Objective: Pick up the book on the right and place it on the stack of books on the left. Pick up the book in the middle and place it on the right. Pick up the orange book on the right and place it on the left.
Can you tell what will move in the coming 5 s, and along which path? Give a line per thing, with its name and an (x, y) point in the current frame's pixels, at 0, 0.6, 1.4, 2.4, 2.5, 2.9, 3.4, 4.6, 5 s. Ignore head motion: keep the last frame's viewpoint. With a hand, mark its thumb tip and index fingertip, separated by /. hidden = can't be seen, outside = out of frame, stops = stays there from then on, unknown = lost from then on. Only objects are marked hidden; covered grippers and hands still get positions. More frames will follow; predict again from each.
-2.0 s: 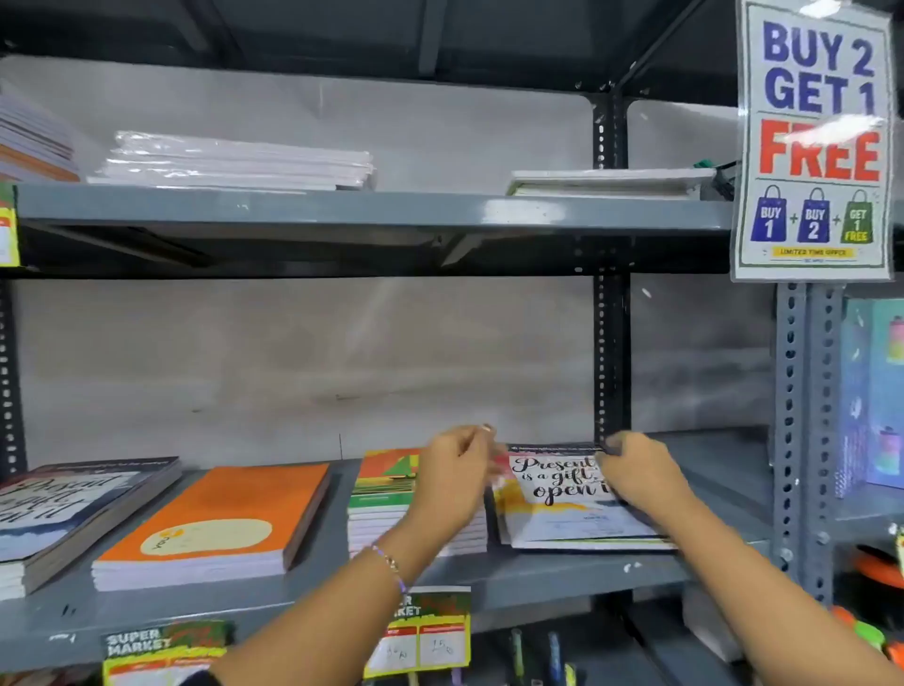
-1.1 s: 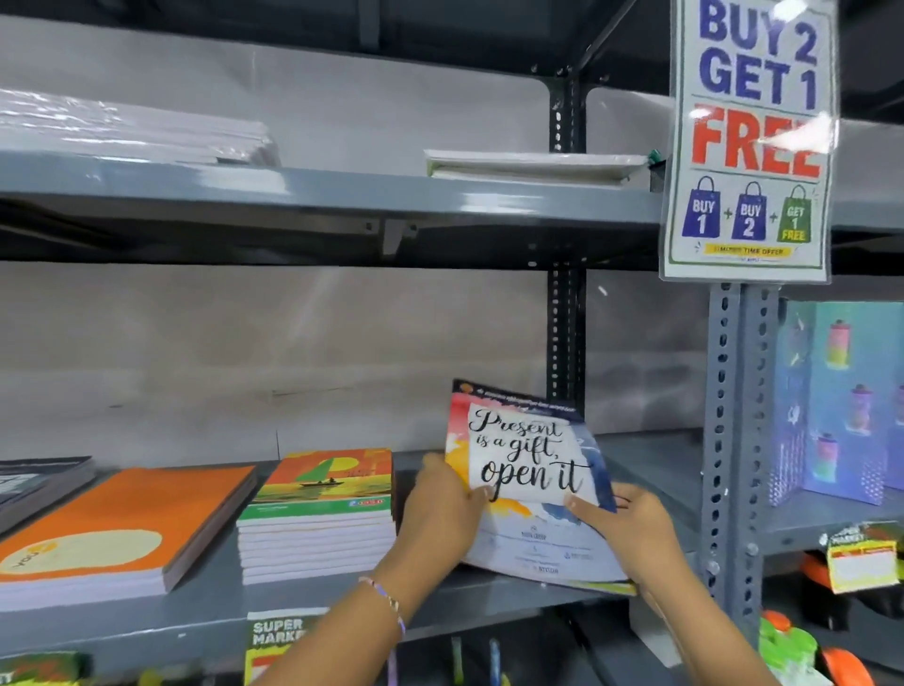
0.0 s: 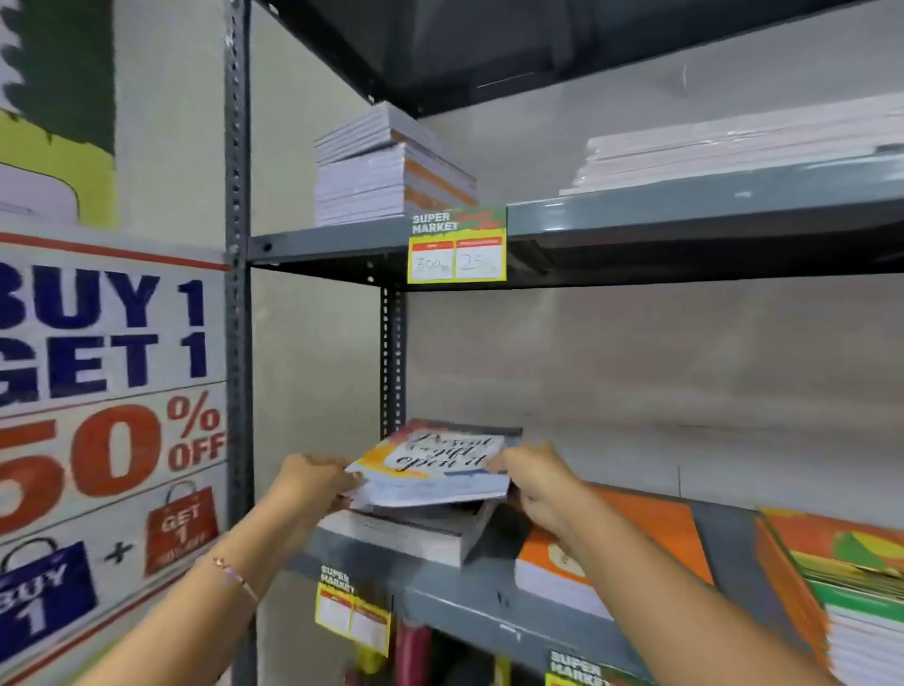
"Present is a gift" notebook: (435, 461) (438, 479) (560, 502) stops
small green and orange sailboat notebook: (0, 0) hidden hidden outside outside outside outside (891, 565) (891, 565)
left hand: (364, 482)/(359, 470) (394, 479)/(373, 455) outside outside outside outside outside outside (871, 487)/(876, 461)
right hand: (483, 476)/(489, 465) (481, 508)/(479, 499) outside outside outside outside outside outside outside

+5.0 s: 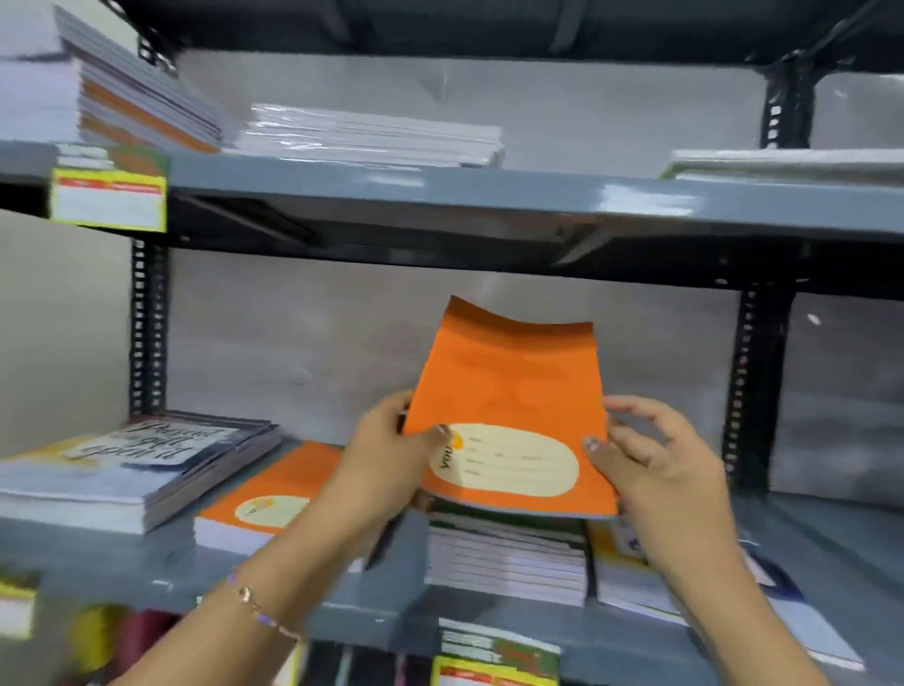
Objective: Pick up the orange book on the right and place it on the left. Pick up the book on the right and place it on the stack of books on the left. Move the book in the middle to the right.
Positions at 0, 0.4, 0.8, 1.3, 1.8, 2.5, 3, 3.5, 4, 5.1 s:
orange notebook with cream oval label: (511, 413) (307, 453) (308, 484) (316, 488) stops
"Present is a gift" notebook: (720, 587) (720, 587) (720, 587) (667, 548) (698, 554) (724, 487) (348, 412) (117, 443) (118, 448) (177, 454)
left hand: (444, 425)/(453, 405) (263, 464)/(263, 466) (252, 480)/(238, 473) (510, 644)/(538, 625) (697, 562)/(630, 528) (649, 468)/(649, 447) (254, 423)/(273, 420) (7, 435)/(17, 438) (96, 420)/(101, 384) (438, 508)/(462, 500)
right hand: (583, 443)/(596, 412) (359, 469)/(351, 445) (331, 509)/(343, 502) (724, 579)/(732, 570) (753, 594)/(740, 553) (783, 564)/(780, 542) (417, 448)/(407, 428) (162, 451)/(163, 452) (153, 429)/(135, 442) (578, 499)/(545, 488)

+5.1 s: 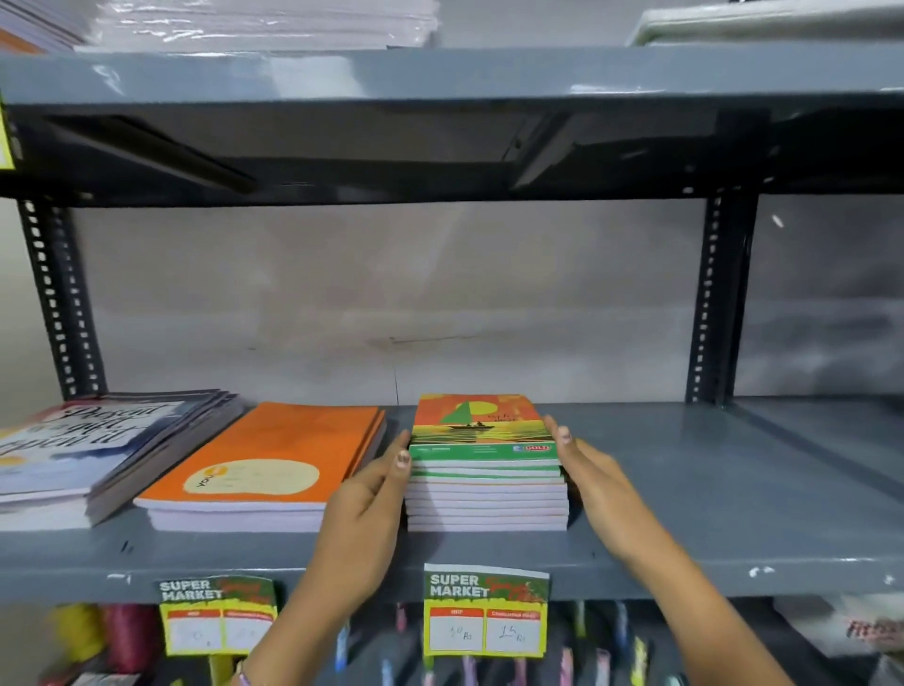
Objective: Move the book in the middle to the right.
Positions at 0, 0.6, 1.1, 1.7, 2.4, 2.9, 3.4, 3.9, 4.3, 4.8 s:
left hand: (408, 457)/(432, 445) (420, 477)/(417, 443) (419, 478)/(415, 441) (417, 471)/(419, 443) (438, 501)/(416, 451) (432, 495)/(419, 460) (424, 497)/(413, 463) (419, 486)/(412, 457) (413, 481)/(411, 456) (411, 484)/(411, 454)
right hand: (553, 428)/(519, 421) (545, 488)/(546, 421) (546, 482)/(533, 436) (549, 485)/(539, 448) (536, 503)/(548, 430) (535, 501)/(553, 428) (540, 500)/(556, 463) (569, 456)/(559, 444) (571, 457)/(558, 450) (568, 484)/(563, 454)

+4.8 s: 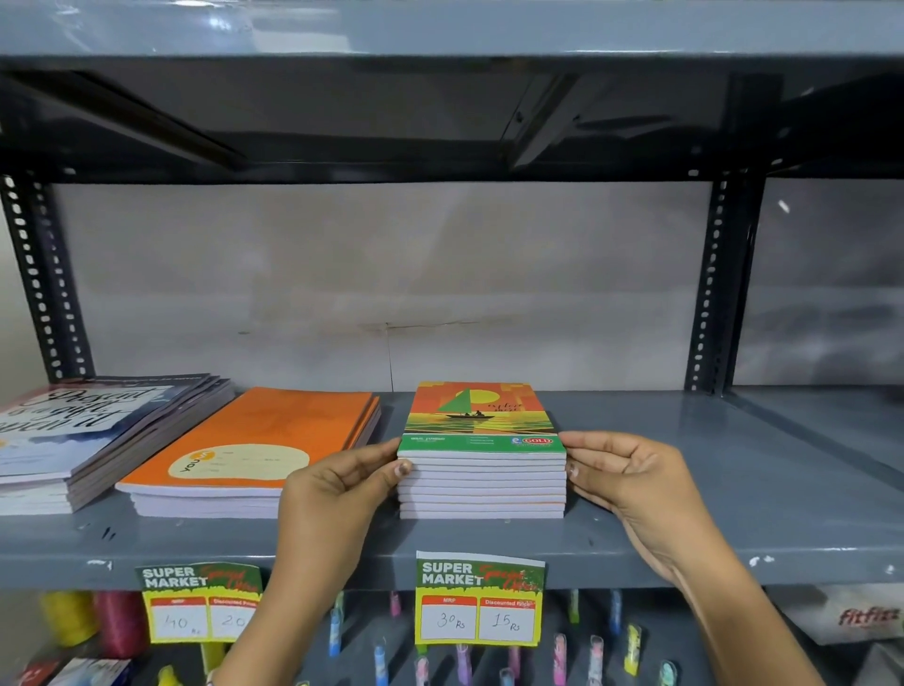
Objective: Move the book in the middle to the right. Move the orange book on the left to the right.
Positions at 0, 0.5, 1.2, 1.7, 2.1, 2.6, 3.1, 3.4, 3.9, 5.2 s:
small green and orange sailboat notebook: (479, 416) (480, 416) (481, 417) (480, 417) (481, 415) (479, 413) (492, 416) (487, 417) (483, 416) (519, 407)
left hand: (403, 470)/(403, 440) (407, 469)/(405, 454) (406, 479)/(397, 444) (406, 474)/(402, 439) (406, 474)/(402, 443) (141, 488)/(128, 459) (275, 430)/(284, 407) (383, 424)/(391, 439) (417, 462)/(418, 440) (147, 490)/(145, 461)
right hand: (565, 471)/(560, 440) (565, 471)/(560, 439) (571, 465)/(561, 426) (563, 479)/(555, 433) (558, 477)/(553, 431) (418, 480)/(410, 458) (455, 473)/(456, 452) (509, 479)/(516, 432) (552, 464)/(546, 437) (294, 501)/(307, 459)

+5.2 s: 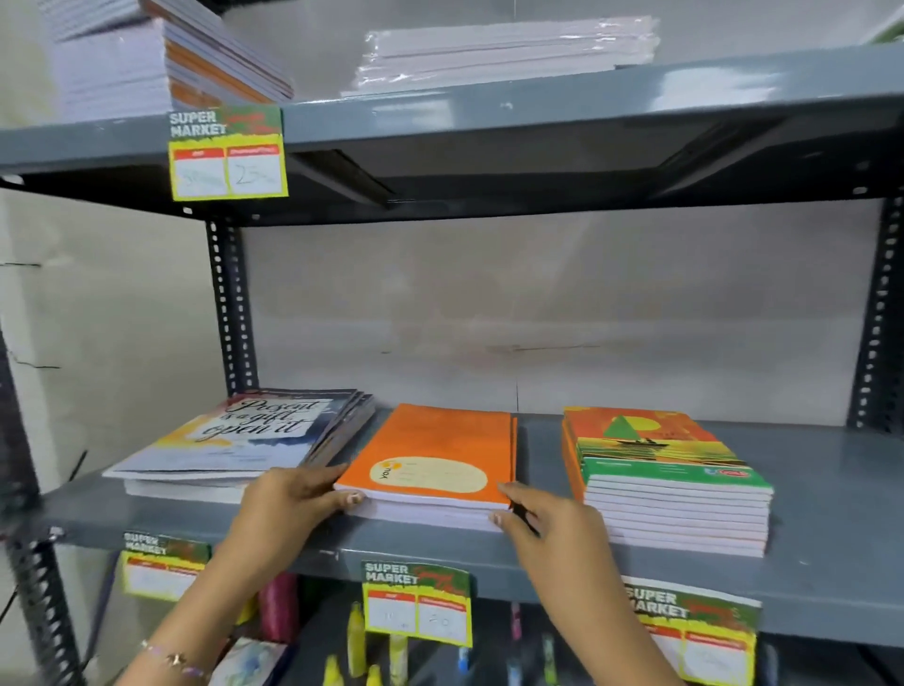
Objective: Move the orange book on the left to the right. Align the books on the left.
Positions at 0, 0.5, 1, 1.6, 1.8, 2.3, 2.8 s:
"Present is a gift" notebook: (247, 429) (247, 429) (247, 429) (270, 425) (274, 424) stops
left hand: (355, 492)/(346, 466) (360, 494)/(359, 470) (345, 490)/(338, 464) (126, 463)/(123, 455) (127, 459)/(130, 449) (135, 467)/(133, 452) (134, 468)/(138, 453)
right hand: (487, 513)/(491, 475) (503, 510)/(505, 486) (490, 502)/(491, 476) (262, 467)/(266, 468) (252, 465)/(261, 470) (261, 466)/(280, 441) (272, 465)/(282, 462)

